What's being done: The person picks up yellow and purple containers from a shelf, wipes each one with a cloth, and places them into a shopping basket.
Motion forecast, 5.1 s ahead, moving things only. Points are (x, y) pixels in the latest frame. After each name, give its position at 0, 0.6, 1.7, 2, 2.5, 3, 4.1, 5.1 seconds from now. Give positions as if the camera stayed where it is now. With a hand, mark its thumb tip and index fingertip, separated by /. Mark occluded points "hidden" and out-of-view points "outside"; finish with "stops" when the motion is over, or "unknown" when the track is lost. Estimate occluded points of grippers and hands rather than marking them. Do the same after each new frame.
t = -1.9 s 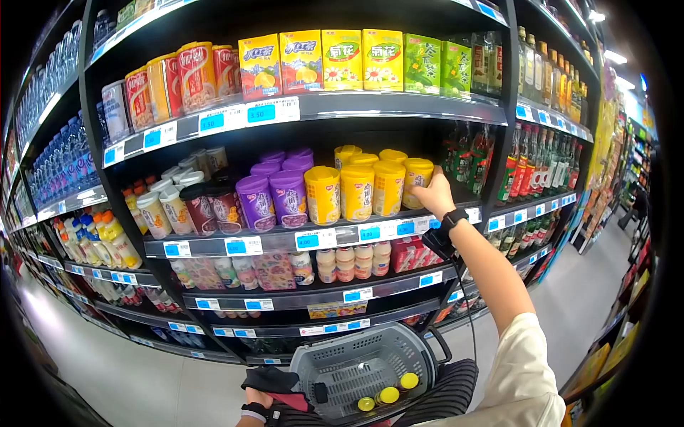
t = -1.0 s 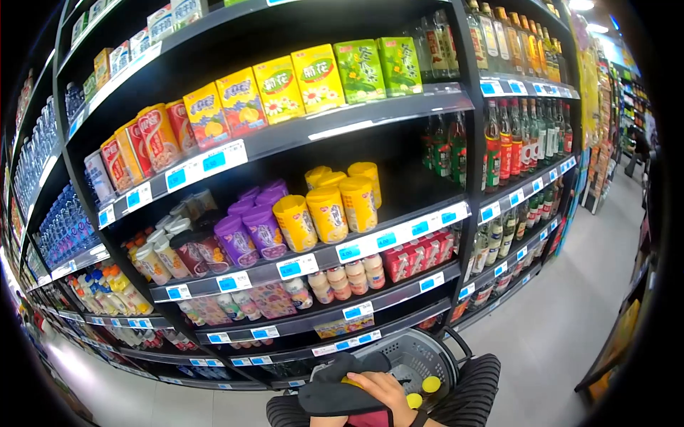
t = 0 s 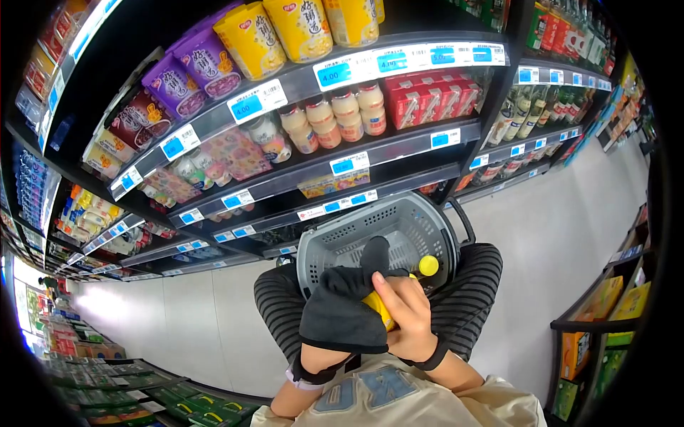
yellow lidded porridge cup: (382, 306) (383, 317) (371, 328) (383, 317) (358, 322) (345, 313) (368, 286) (377, 290)
dark gray cloth: (342, 307) (341, 313) (337, 313) (345, 309) (365, 286) (319, 300) (270, 293) (270, 291)
left hand: (381, 322)/(370, 304) (381, 320)/(354, 286) (363, 312)/(347, 281) (393, 317)/(388, 289) (372, 334)/(370, 301) (331, 294)/(335, 287) (263, 291)/(258, 281) (257, 292)/(255, 279)
right hand: (376, 316)/(370, 272) (367, 329)/(393, 274) (367, 330)/(372, 294) (361, 327)/(388, 280) (353, 339)/(352, 291) (345, 334)/(342, 290) (373, 292)/(376, 270) (381, 300)/(384, 276)

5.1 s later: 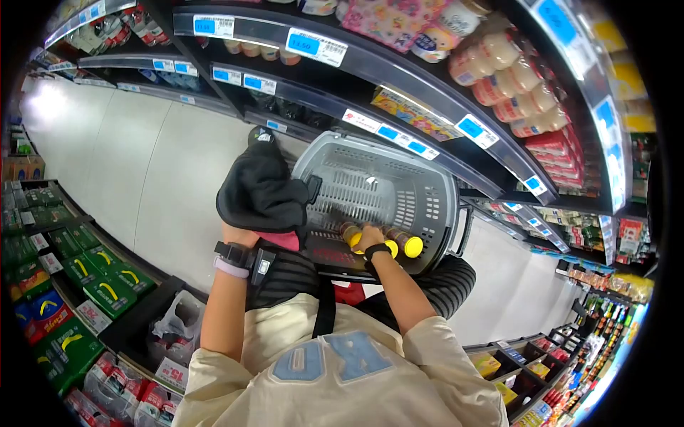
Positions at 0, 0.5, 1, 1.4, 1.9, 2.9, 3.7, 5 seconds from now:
yellow lidded porridge cup: hidden (622, 98) (618, 89) (647, 178) (455, 317) (432, 336) (442, 333) (390, 317)
dark gray cloth: (263, 192) (272, 198) (267, 194) (312, 255) (427, 346) (435, 364) (420, 347) (370, 278)
left hand: (246, 187)/(249, 162) (286, 190)/(281, 172) (277, 181)/(271, 168) (358, 277)/(367, 261) (456, 370)/(470, 351) (464, 361)/(481, 322) (440, 361)/(456, 348) (395, 294)/(397, 277)
right hand: (350, 248)/(366, 225) (487, 195)/(497, 178) unknown

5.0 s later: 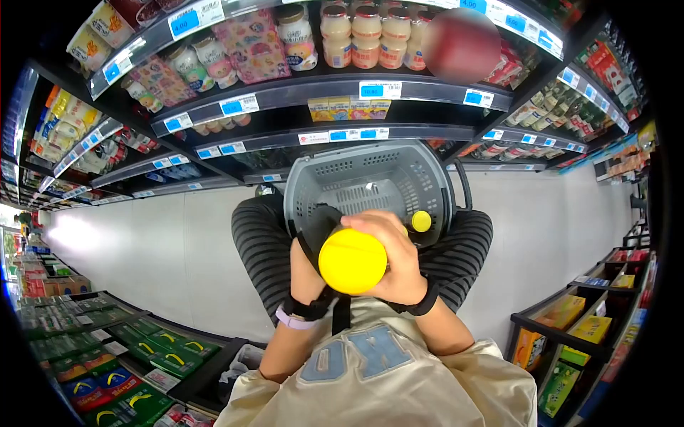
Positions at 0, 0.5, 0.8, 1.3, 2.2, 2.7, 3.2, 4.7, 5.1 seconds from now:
yellow lidded porridge cup: (353, 260) (377, 199) (341, 215) (336, 228) (347, 244) (344, 241) (343, 237) (347, 250) (347, 250)
dark gray cloth: (318, 233) (270, 232) (259, 227) (257, 227) (257, 221) (261, 223) (261, 217) (268, 212) (253, 219)
left hand: (348, 239)/(344, 226) (278, 219)/(272, 197) (258, 212)/(250, 199) (254, 222)/(241, 210) (251, 213)/(249, 206) (257, 217)/(252, 207) (254, 207)/(249, 195) (267, 198)/(265, 189) (268, 204)/(261, 189)
right hand: (340, 276)/(350, 220) (389, 218)/(402, 165) (351, 220)/(357, 194) (334, 233)/(350, 219) (346, 246)/(344, 238) (349, 251)/(345, 231) (340, 241)/(345, 225) (470, 33)/(478, 1) outside

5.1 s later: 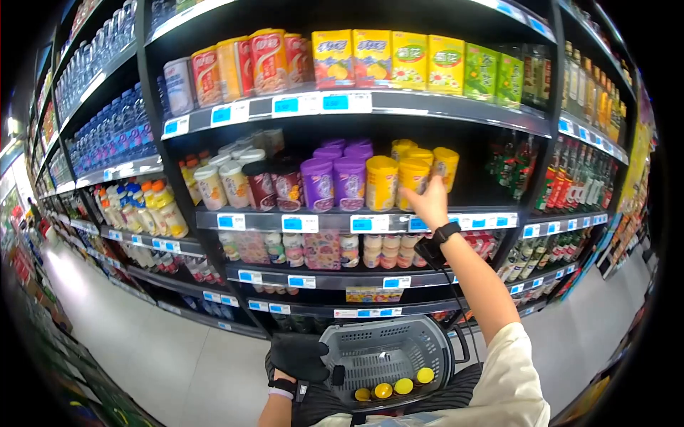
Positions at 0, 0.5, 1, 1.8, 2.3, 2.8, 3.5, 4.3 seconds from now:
yellow lidded porridge cup: (411, 183) (414, 180) (432, 267) (408, 367) (405, 374) (410, 372) (415, 366) (401, 391)
dark gray cloth: (299, 357) (326, 364) (344, 363) (381, 365) (384, 361) (381, 371) (391, 369) (385, 367)
left hand: (313, 349)/(309, 339) (343, 371)/(347, 358) (370, 385)/(372, 370) (396, 374)/(393, 351) (398, 363)/(399, 353) (411, 376)/(404, 356) (414, 382)/(414, 360) (385, 369)/(388, 356)
right hand: (402, 187)/(425, 167) (404, 191)/(427, 170) (412, 287)/(445, 251) (391, 380)/(416, 347) (397, 376)/(412, 354) (400, 376)/(400, 363) (406, 380)/(408, 353) (398, 390)/(405, 362)

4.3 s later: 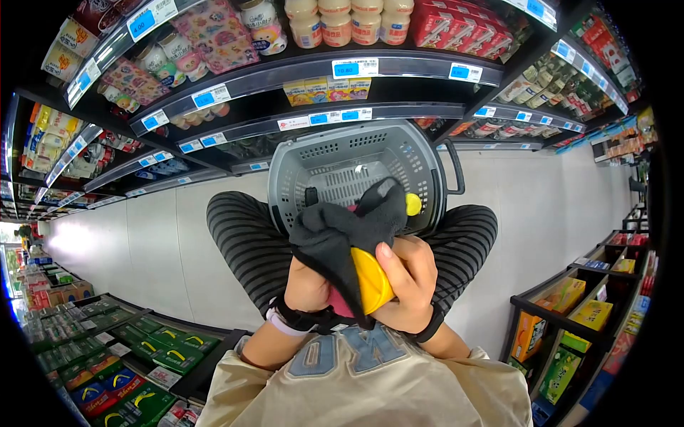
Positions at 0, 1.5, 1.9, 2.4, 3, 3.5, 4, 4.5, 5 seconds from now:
yellow lidded porridge cup: (371, 281) (337, 203) (344, 215) (343, 220) (342, 227) stops
yellow lidded porridge cup: outside outside outside outside outside outside outside hidden (353, 254)
dark gray cloth: (337, 240) (311, 195) (324, 208) (330, 205) (325, 213) (326, 162) (230, 244) (236, 258) (294, 265)
left hand: (336, 247)/(340, 216) (327, 212)/(319, 207) (335, 221)/(332, 209) (338, 218)/(338, 210) (330, 226)/(328, 217) (340, 184)/(339, 156) (275, 228)/(265, 176) (283, 247)/(278, 202) (332, 255)/(328, 209)
right hand: (367, 276)/(371, 242) (440, 235)/(457, 198) (458, 215)/(471, 184) (460, 202)/(471, 173) (457, 212)/(470, 181) (441, 185)/(460, 125) outside unknown

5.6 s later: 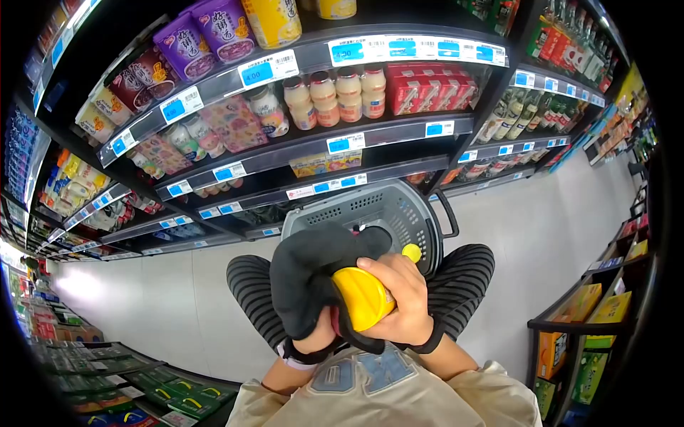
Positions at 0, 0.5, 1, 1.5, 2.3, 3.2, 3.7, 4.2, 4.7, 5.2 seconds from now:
yellow lidded porridge cup: (362, 298) (361, 282) (360, 279) (346, 300) (353, 288) (347, 269) (338, 309) (362, 283) (346, 308) (332, 329)
dark gray cloth: (310, 272) (323, 278) (325, 274) (327, 279) (308, 283) (291, 270) (307, 267) (317, 304) (321, 295) (333, 280)
left hand: (333, 274)/(322, 239) (346, 284)/(344, 250) (335, 267)/(336, 236) (331, 278)/(335, 249) (323, 279)/(333, 260) (296, 268)/(295, 254) (312, 274)/(318, 256) (358, 310)/(357, 295) (341, 303)/(343, 297) (341, 297)/(352, 281)
right hand: (352, 308)/(357, 259) (354, 304)/(361, 243) (360, 297)/(351, 250) (363, 309)/(336, 278) (339, 299)/(328, 284) (314, 290)/(300, 270) (337, 319)/(321, 279) (346, 293)/(358, 243) (345, 326)/(331, 289) (328, 336)/(315, 301)

